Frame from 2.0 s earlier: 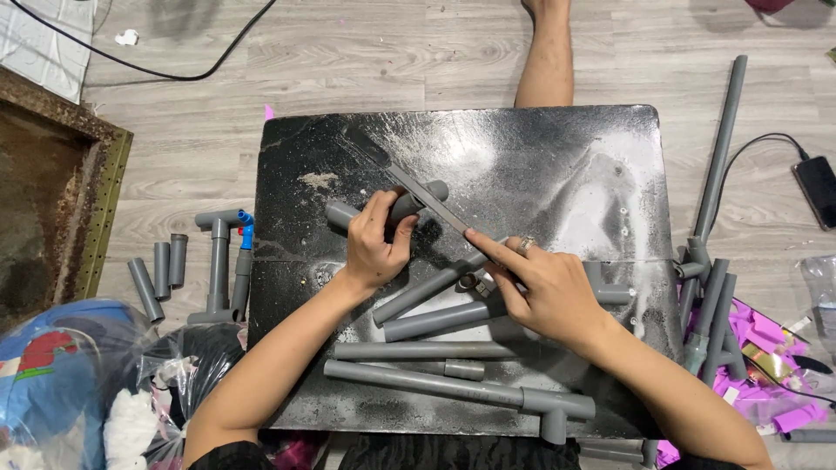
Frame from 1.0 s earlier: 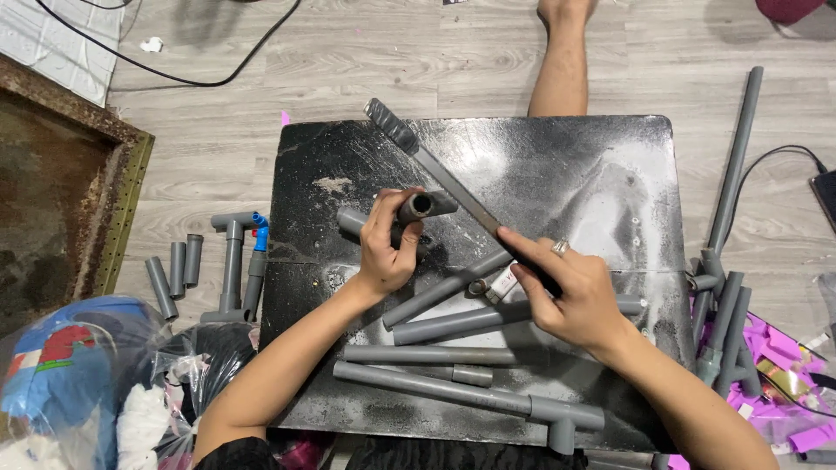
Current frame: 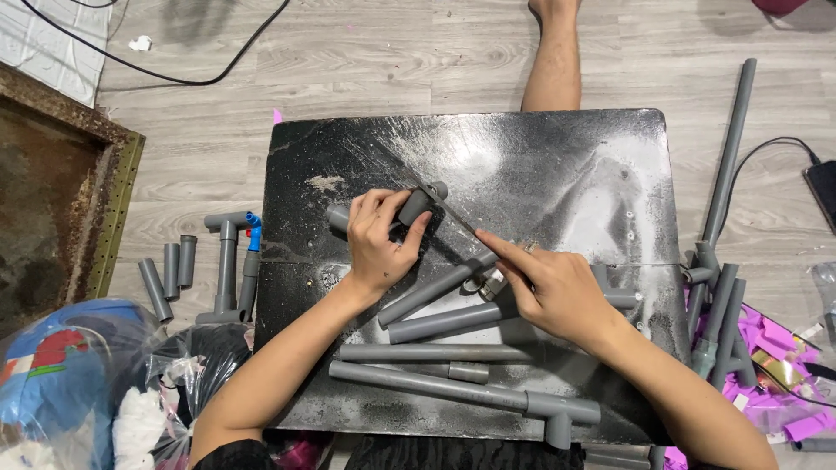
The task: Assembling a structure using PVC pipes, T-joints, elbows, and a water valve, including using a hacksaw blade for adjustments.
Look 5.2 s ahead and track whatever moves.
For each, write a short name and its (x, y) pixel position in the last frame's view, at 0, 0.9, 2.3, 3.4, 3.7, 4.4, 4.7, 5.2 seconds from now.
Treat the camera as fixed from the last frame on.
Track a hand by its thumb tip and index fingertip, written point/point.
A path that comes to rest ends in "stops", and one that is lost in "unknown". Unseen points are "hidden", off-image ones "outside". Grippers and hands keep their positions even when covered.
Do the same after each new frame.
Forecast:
hacksaw blade with taped ends: (444, 206) (451, 206) (448, 219) (455, 199) (447, 180) (456, 202) (445, 188) (461, 190)
gray PVC pipe assembly with T-joint: (413, 208) (417, 209) (413, 205) (427, 209) (430, 211) stops
left hand: (429, 211)/(412, 197) (433, 209)/(421, 195) (427, 206)/(410, 193) (445, 212)/(432, 191) (447, 215)/(437, 194) stops
right hand: (502, 265)/(480, 233) (511, 275)/(482, 236) (511, 288)/(474, 251) (510, 287)/(475, 231) (496, 261)/(467, 209) (511, 286)/(483, 238) (497, 264)/(469, 219) (513, 269)/(487, 226)

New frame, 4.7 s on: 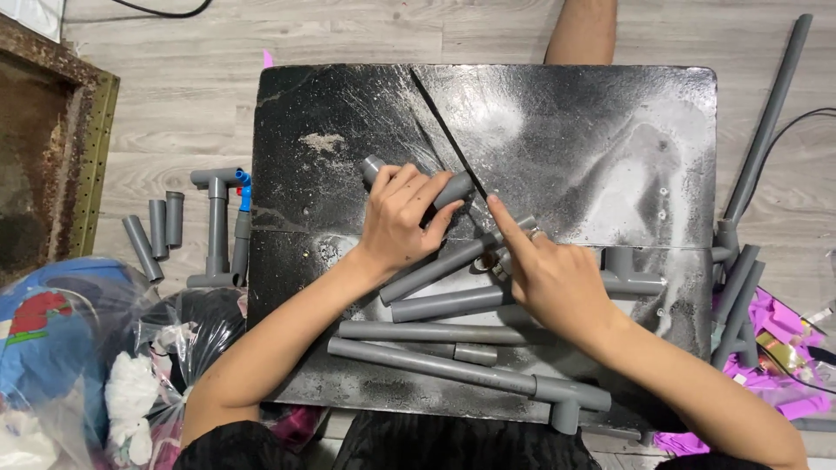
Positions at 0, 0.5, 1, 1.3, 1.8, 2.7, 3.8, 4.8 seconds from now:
hacksaw blade with taped ends: (465, 162) (482, 165) (478, 184) (478, 164) (466, 173) (489, 151) (489, 141) (480, 164)
right hand: (516, 249)/(489, 199) (534, 256)/(509, 208) (520, 266)/(497, 214) (532, 261)/(508, 212) (522, 267)/(497, 215) (541, 258)/(521, 203) (539, 251)/(516, 194) (523, 262)/(504, 202)

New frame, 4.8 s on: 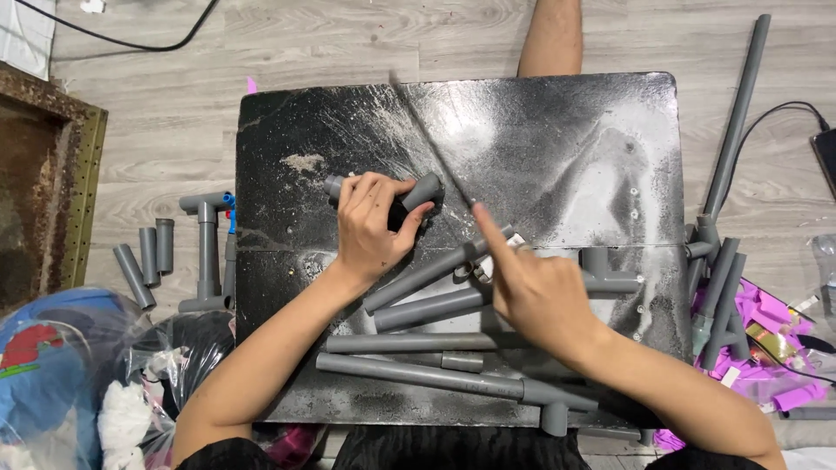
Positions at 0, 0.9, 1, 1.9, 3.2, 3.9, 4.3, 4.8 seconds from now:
hacksaw blade with taped ends: (451, 172) (473, 144) (439, 175) (487, 130) (442, 180) (440, 175) (440, 175) (490, 133)
right hand: (500, 264)/(476, 207) (502, 247)/(487, 188) (487, 263)/(462, 208) (517, 235)/(506, 170) (485, 256)/(459, 212) (490, 257)/(462, 207) (493, 258)/(464, 204) (516, 236)/(507, 172)

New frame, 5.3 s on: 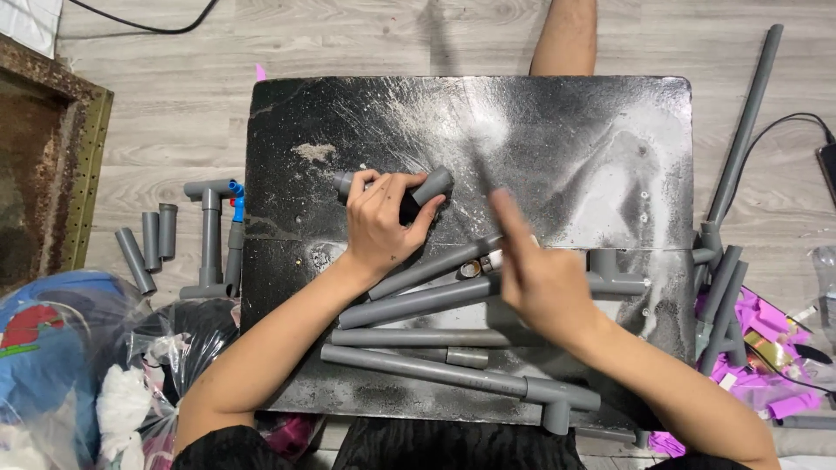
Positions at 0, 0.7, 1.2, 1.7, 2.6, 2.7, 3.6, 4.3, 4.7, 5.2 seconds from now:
hacksaw blade with taped ends: (478, 154) (514, 130) (453, 171) (519, 136) (526, 129) (520, 128) (435, 178) (499, 136) (496, 148) (496, 146)
gray PVC pipe assembly with T-joint: (426, 191) (425, 188) (424, 188) (431, 186) (439, 198) (440, 196) (432, 191) (426, 188) (439, 200) (463, 244)
left hand: (441, 194)/(423, 181) (441, 192)/(420, 180) (444, 193)/(421, 182) (436, 198)/(420, 190) (453, 209)/(432, 192) (451, 206)/(433, 186) (450, 200)/(428, 191) (433, 199)/(428, 171) (441, 214)/(445, 180) (448, 246)/(470, 213)
right hand: (508, 249)/(492, 190) (522, 230)/(522, 167) (498, 257)/(475, 208) (551, 214)/(546, 188) (555, 201)/(560, 186) (548, 203)/(553, 188) (510, 242)/(487, 218) (544, 205)/(539, 175) (536, 209)/(535, 187) (486, 262)/(492, 238)

